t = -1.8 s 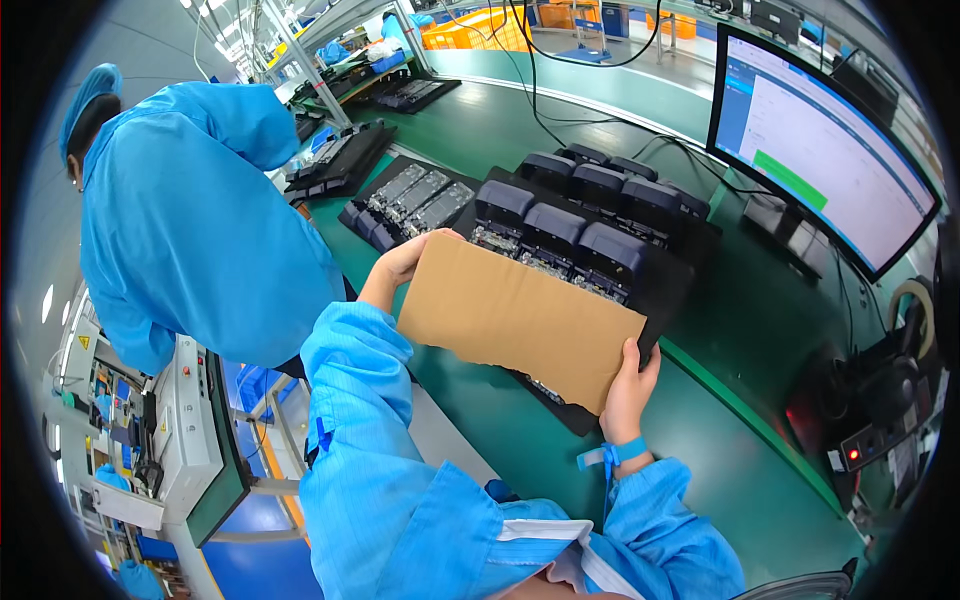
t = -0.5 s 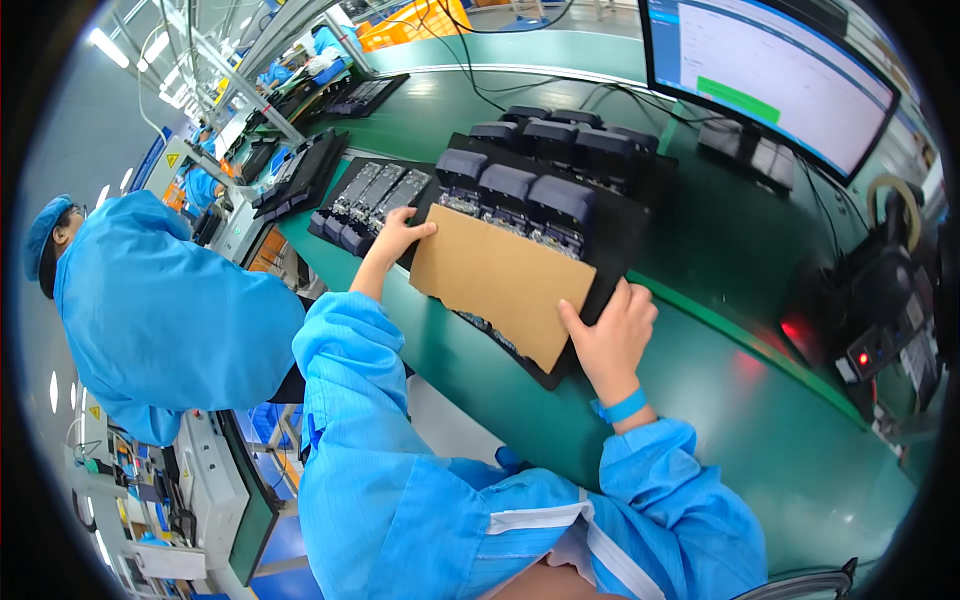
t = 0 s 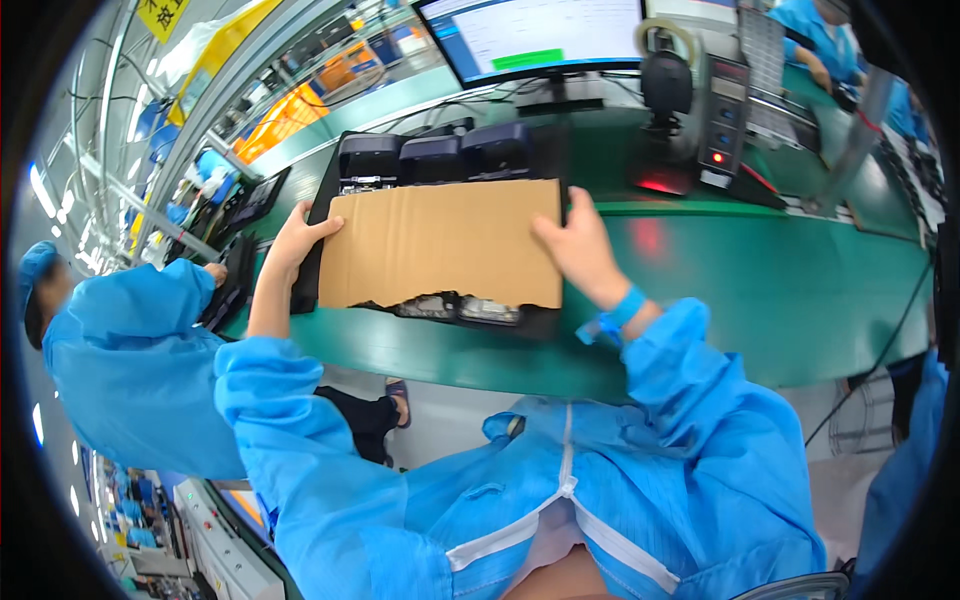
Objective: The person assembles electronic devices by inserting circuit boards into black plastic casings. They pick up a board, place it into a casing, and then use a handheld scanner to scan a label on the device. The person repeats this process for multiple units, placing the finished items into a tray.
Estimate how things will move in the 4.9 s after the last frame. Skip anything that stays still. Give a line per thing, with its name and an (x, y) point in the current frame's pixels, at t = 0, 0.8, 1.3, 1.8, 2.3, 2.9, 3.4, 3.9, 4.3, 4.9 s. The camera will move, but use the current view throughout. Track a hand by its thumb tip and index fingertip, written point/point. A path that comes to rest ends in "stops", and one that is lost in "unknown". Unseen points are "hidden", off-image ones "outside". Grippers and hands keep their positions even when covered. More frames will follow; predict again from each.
torn brown cardboard sheet: (442, 244) (700, 327) (726, 284) stops
black foam tray: (435, 232) (665, 295) stops
dark casing with circuit board: (366, 169) (604, 251) (601, 238) stops
dark casing with circuit board: (430, 168) (672, 249) (667, 236) stops
dark casing with circuit board: (498, 157) (725, 246) stops
red marker pen: (759, 178) (759, 178) (746, 173) (755, 226) (729, 163) (682, 253) (455, 371) (388, 518) (371, 521) (380, 441)
red marker cap: hidden hidden hidden (712, 262) (597, 293) (631, 292) (425, 376) (367, 497) hidden hidden
left hand: (343, 221)/(327, 204) (628, 380)/(646, 332) (629, 370)/(651, 326) (723, 273)/(708, 271) (614, 304)/(606, 300) (655, 314)/(659, 297) (591, 259)/(588, 246) (592, 264)/(587, 252) (594, 270)/(590, 258) (598, 275)/(596, 263)
right hand: (536, 218)/(555, 193) (746, 298)/(761, 264) (759, 180)/(760, 178) (753, 236)/(752, 232) (723, 204)/(701, 186) (662, 292)/(639, 292) (536, 342)/(493, 328) (458, 488)/(423, 502) (434, 532)/(390, 491) (400, 458)/(378, 415)

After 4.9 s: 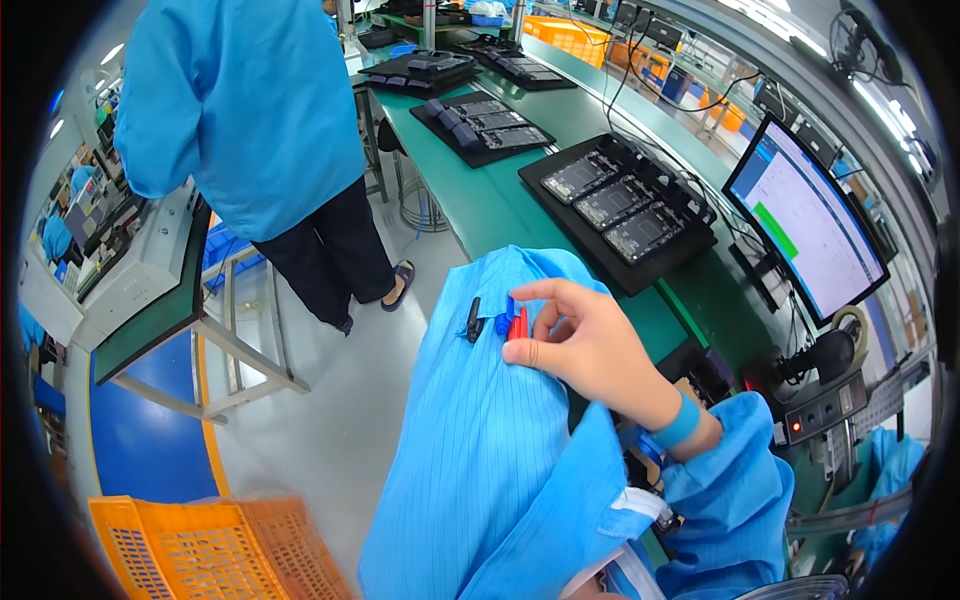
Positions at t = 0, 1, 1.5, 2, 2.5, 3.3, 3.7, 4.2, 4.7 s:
torn brown cardboard sheet: (753, 489) (753, 489) (714, 477) outside (769, 575) stops
dark casing with circuit board: (702, 382) (702, 382) (702, 382) (702, 382) (702, 382) (702, 382) (669, 431) (653, 390) (763, 331)
left hand: (667, 399)/(673, 390) (539, 360)/(563, 348) (663, 390)/(676, 375) (683, 388)/(691, 358) (650, 405)/(675, 375) (653, 443)/(684, 405) (656, 446)/(669, 431) (646, 406)/(655, 400) (771, 346)/(774, 345)
right hand: (507, 354)/(520, 307) (732, 540)/(760, 519) (720, 519)/(726, 520) outside (711, 558)/(733, 554) (705, 532)/(731, 525) (829, 466)/(821, 466) (826, 438)/(816, 439) (821, 419)/(810, 428)

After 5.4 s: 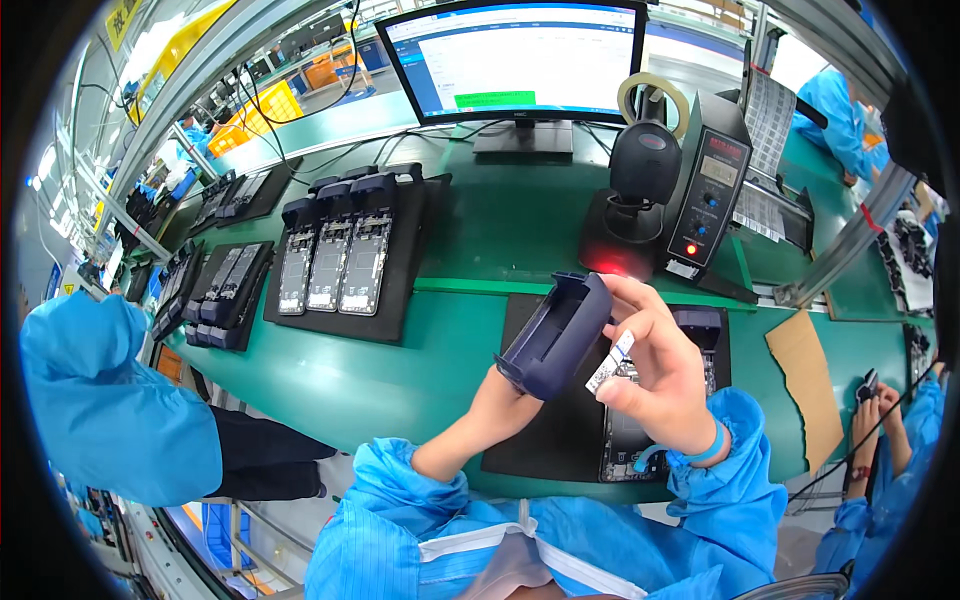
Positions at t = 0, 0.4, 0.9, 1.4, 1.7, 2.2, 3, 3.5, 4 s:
dark casing with circuit board: (555, 337) (562, 349) (552, 367) (556, 382) (548, 382) stops
dark casing with circuit board: (627, 427) (627, 427) (627, 427) (627, 427) (627, 427) (626, 396) (546, 220) (621, 342) (640, 366)
white barcode label: (610, 363) (600, 360) (497, 327) (542, 294) stops
white barcode label: hidden hidden hidden hidden hidden (775, 231) (745, 279) (674, 357) (627, 373)
left hand: (561, 375)/(564, 335) (560, 382)/(568, 343) (542, 408)/(537, 361) (551, 402)/(542, 345) (624, 418)/(591, 354) (625, 429)/(628, 383) (559, 226)/(571, 223) (614, 375)/(619, 340) (614, 390)/(619, 349)
right hand: (593, 394)/(611, 349) (585, 380)/(602, 348) (668, 277)/(673, 274) (778, 231)/(766, 239) (775, 230)/(766, 237) (776, 228)/(769, 239) (755, 249)/(749, 278) (662, 386)/(682, 344) (635, 387)/(669, 362)

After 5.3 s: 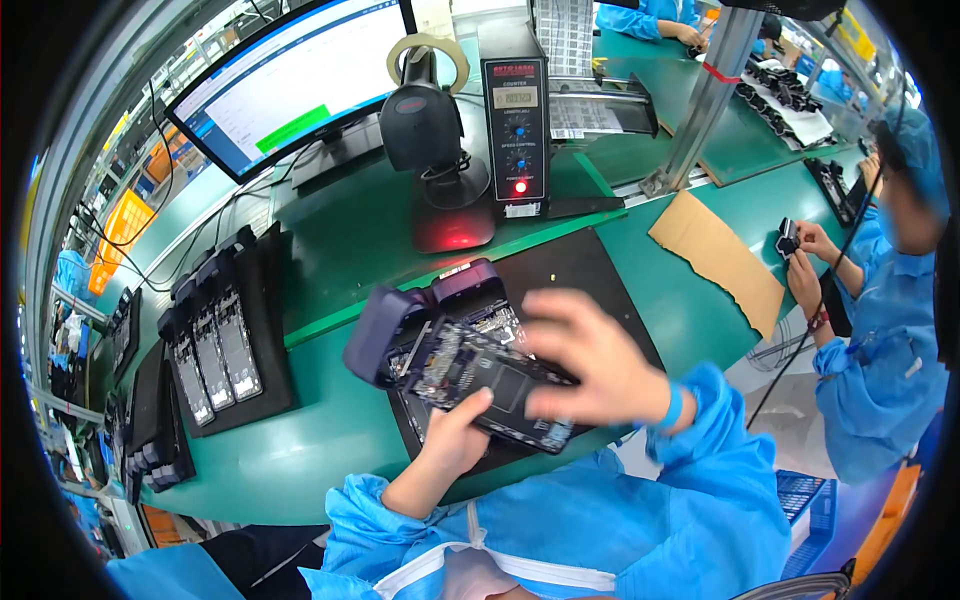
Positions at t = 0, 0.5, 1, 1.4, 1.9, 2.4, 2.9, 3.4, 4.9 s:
dark casing with circuit board: (415, 375) (415, 375) (415, 375) (415, 375) (415, 375) (415, 375) (415, 375) (415, 375) (447, 369)
dark casing with circuit board: (483, 307) (483, 307) (483, 307) (483, 307) (483, 307) (483, 307) (483, 307) (483, 307) (528, 318)
dark casing with circuit board: (465, 375) (425, 368) (395, 322) (348, 226) (408, 358) (430, 358) (413, 395) (604, 330) (565, 333)
white barcode label: hidden (577, 133) (438, 185) (563, 169) (494, 372) (478, 367) (390, 442) (584, 241) (526, 252)
left hand: (488, 394)/(486, 354) (437, 380)/(434, 354) (406, 331)/(417, 305) (358, 218)/(372, 208) (467, 358)/(435, 291) (476, 365)/(428, 288) (478, 373)/(456, 322) (443, 438)/(401, 402) (431, 442)/(398, 396)
right hand: (540, 390)/(526, 343) (588, 126)/(583, 139) (461, 188)/(461, 202) (574, 128)/(563, 161) (484, 444)/(478, 350) (464, 421)/(476, 348) (490, 360)/(460, 264) (625, 332)/(625, 304) (573, 339)/(600, 324)

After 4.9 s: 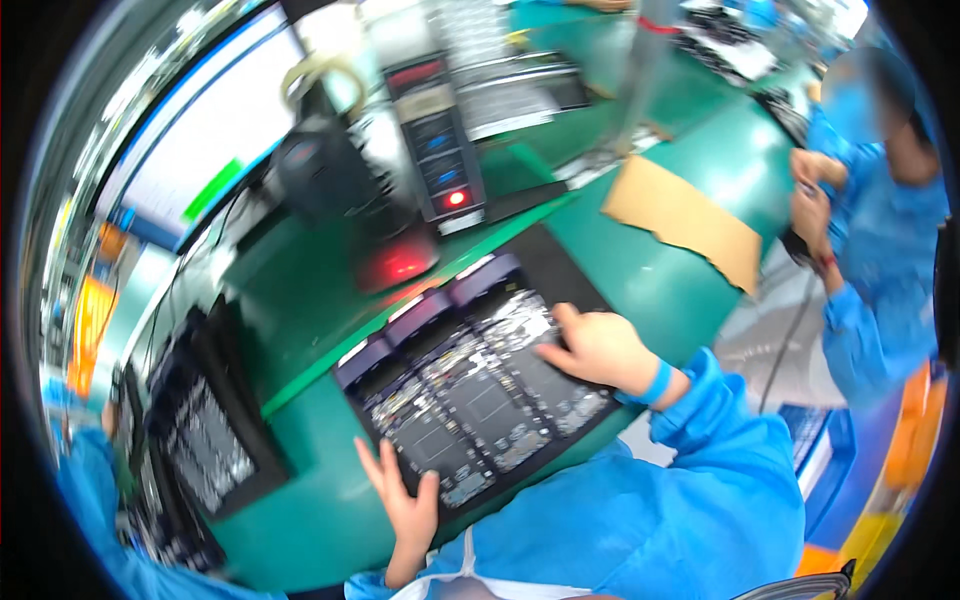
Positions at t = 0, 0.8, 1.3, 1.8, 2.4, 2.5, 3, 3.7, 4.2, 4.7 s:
torn brown cardboard sheet: (686, 219) (668, 222) (723, 243) (551, 386) (552, 396) (548, 401) (547, 401) (569, 404) (671, 304) (707, 210)
black foam tray: (483, 367) (505, 375) (521, 369) (529, 379) (514, 370) (510, 369) (517, 365) (557, 368) (699, 291) (731, 223)
dark casing with circuit board: (415, 427) (410, 423) (435, 410) (460, 377) (458, 374) (458, 374) (457, 372) (462, 357) (681, 204) (745, 138)
dark casing with circuit board: (475, 385) (474, 385) (502, 372) (512, 320) (521, 325) (519, 329) (521, 328) (533, 325) (714, 236) (763, 181)
dark casing with circuit board: (534, 345) (529, 343) (566, 341) (575, 287) (572, 280) (572, 282) (582, 291) (604, 299) (768, 274) (801, 227)
white barcode label: (353, 354) (357, 347) (386, 322) (415, 317) (410, 316) (408, 315) (415, 317) (445, 303) hidden hidden
white barcode label: (405, 307) (417, 301) (451, 287) (477, 281) (466, 278) (464, 278) (472, 277) (514, 277) hidden hidden
white barcode label: (474, 267) (469, 260) (520, 252) (559, 246) (561, 247) (559, 247) (569, 250) (592, 259) hidden hidden
left hand: (429, 478)/(384, 442) (407, 471)/(380, 427) (421, 453)/(390, 409) (450, 446)/(426, 416) (465, 462)/(428, 423) (463, 462)/(425, 420) (471, 459)/(430, 424) (465, 448)/(429, 411) (610, 246)/(613, 232) (643, 130)/(673, 138)
right hand: (544, 347)/(570, 325) (698, 252)/(714, 213) (759, 262)/(746, 236) (581, 350)/(568, 320) (590, 334)/(563, 320) (578, 344)/(551, 333) (661, 291)/(659, 263) (681, 337)/(672, 307) (769, 344)/(774, 324) (787, 289)/(789, 278)

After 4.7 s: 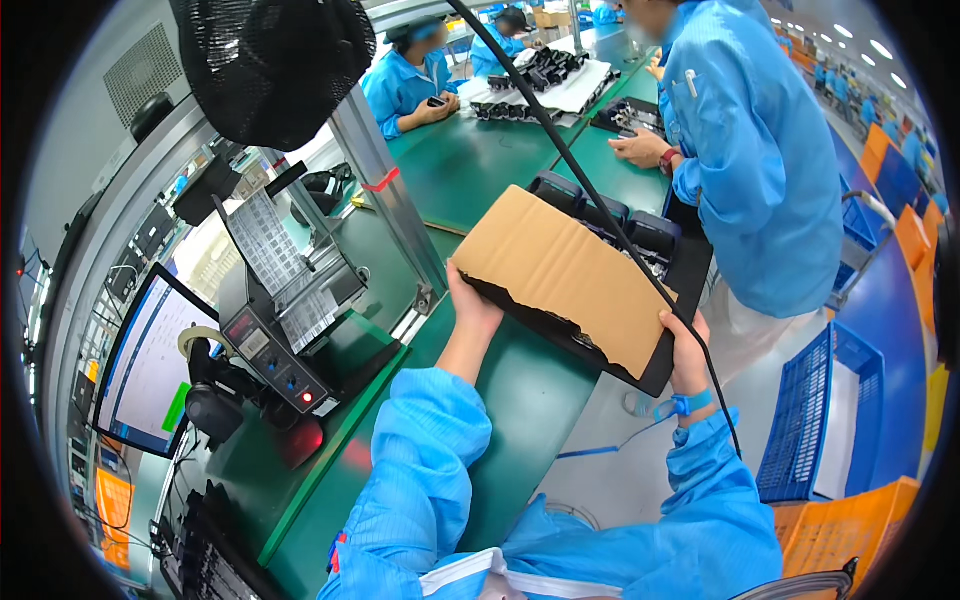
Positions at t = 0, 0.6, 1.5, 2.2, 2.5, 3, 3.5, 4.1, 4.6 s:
torn brown cardboard sheet: (567, 277) (540, 224) (439, 170) stops
black foam tray: (585, 282) (558, 229) (460, 173) stops
dark casing with circuit board: (552, 196) (532, 161) hidden hidden hidden hidden hidden hidden hidden
dark casing with circuit board: (603, 219) (574, 182) hidden hidden hidden hidden hidden hidden hidden
dark casing with circuit board: (651, 244) (615, 200) hidden hidden hidden hidden hidden hidden hidden
black foam tray with three devices: (210, 562) (210, 562) (210, 562) (210, 562) (210, 562) (239, 584) (223, 581) (391, 522) (388, 504)
left hand: (446, 256)/(484, 242) (452, 216)/(476, 203) (535, 341)/(534, 316) outside outside outside outside (373, 599)/(363, 598) (365, 572)/(339, 547)
right hand: (668, 314)/(670, 299) (618, 258)/(627, 250) (484, 223)/(490, 240) (348, 527)/(367, 528) (290, 547)/(286, 537) (271, 580)/(263, 552) (269, 567)/(252, 538) (500, 469)/(475, 440) (463, 437)/(444, 409)

